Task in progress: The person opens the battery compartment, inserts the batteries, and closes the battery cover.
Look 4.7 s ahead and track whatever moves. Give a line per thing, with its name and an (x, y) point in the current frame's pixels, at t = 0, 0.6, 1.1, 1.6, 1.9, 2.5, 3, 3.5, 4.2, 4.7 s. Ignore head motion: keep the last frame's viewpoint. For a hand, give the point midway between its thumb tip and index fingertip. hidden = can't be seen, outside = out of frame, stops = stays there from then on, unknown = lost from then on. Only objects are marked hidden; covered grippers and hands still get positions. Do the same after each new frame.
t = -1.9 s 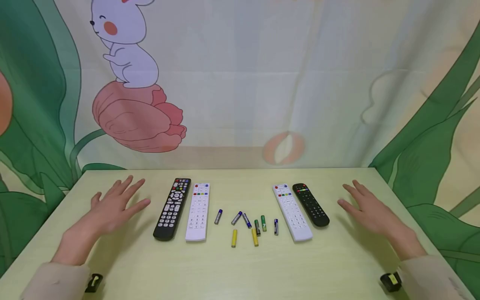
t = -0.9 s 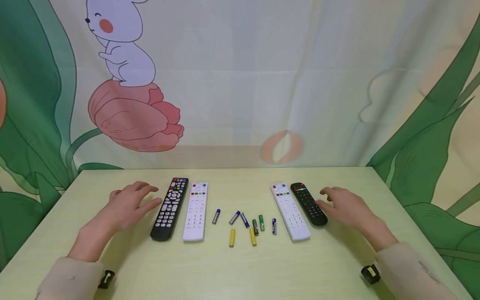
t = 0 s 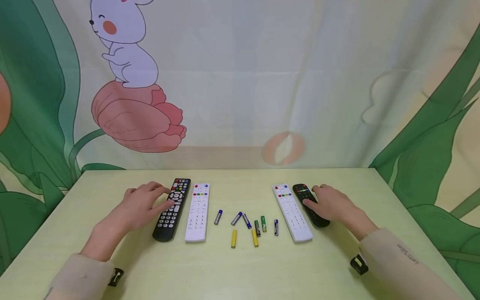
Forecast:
small rounded black remote: (311, 205) (313, 205) (313, 205) (315, 202) (317, 197) (316, 189) (314, 185) (309, 185) (299, 188) (293, 191)
left hand: (174, 192) (179, 191) (181, 190) (180, 191) (181, 191) (182, 191) (186, 191) (189, 192) (197, 192) (206, 197)
right hand: (296, 191) (295, 193) (294, 190) (297, 190) (300, 185) (302, 182) (299, 174) (295, 171) (287, 171) (282, 174)

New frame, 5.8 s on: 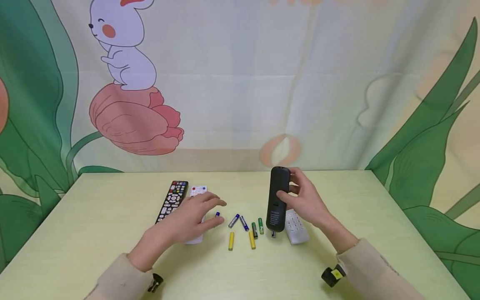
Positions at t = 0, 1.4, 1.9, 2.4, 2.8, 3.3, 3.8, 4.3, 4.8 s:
small rounded black remote: (277, 199) (267, 203) (265, 203) (261, 203) stops
black battery cover: (275, 220) (264, 224) (261, 224) (257, 223) stops
left hand: (221, 205) (251, 212) (252, 211) (251, 208) (251, 210) (251, 209) stops
right hand: (269, 179) (259, 181) (257, 181) stops

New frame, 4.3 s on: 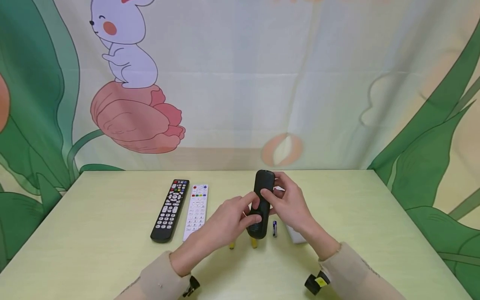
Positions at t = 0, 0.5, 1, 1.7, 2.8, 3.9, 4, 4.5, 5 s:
small rounded black remote: (261, 204) (261, 202) (263, 200) (265, 199) (273, 197) stops
black battery cover: (257, 226) (256, 224) (258, 223) (260, 222) (242, 246) (217, 258) stops
left hand: (251, 207) (252, 205) (254, 205) (254, 206) (242, 229) (221, 237) stops
right hand: (255, 180) (256, 179) (258, 177) (260, 177) (266, 174) stops

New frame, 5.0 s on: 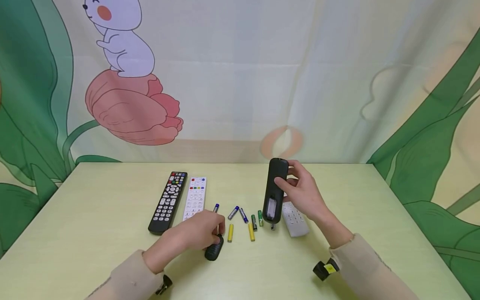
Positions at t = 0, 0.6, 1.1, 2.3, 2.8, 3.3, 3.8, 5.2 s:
yellow battery: (230, 232) (230, 232) hidden (232, 229) (235, 224) (240, 217) (244, 215) (256, 213)
left hand: (218, 229) (228, 223) (234, 218) (230, 221) (232, 219) (237, 211) (240, 208) (251, 202)

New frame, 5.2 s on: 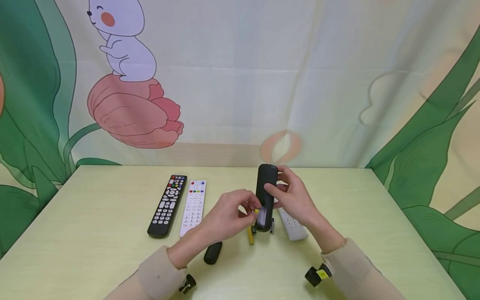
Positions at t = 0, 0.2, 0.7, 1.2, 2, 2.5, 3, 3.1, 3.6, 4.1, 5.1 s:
left hand: (251, 206) (252, 205) (253, 204) (252, 204) (253, 203) (252, 199) (249, 189) stops

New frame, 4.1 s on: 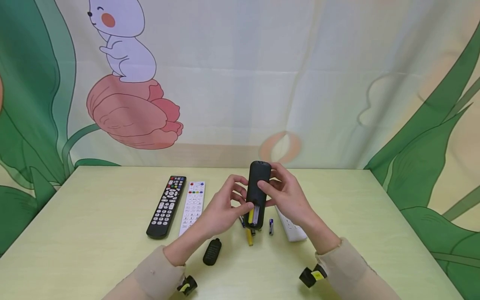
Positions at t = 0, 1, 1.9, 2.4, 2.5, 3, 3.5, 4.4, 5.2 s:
small rounded black remote: (257, 194) (259, 195) (269, 194) stops
yellow battery: (251, 215) (254, 215) (263, 212) stops
yellow battery: (249, 237) (249, 237) (249, 237) (249, 236) (249, 236) (249, 236) (250, 240) (248, 249) (254, 233)
left hand: (245, 189) (246, 191) (242, 224) (245, 227) (244, 227) (246, 229) (244, 231) (242, 239) (246, 226)
right hand: (251, 172) (254, 173) (262, 172) stops

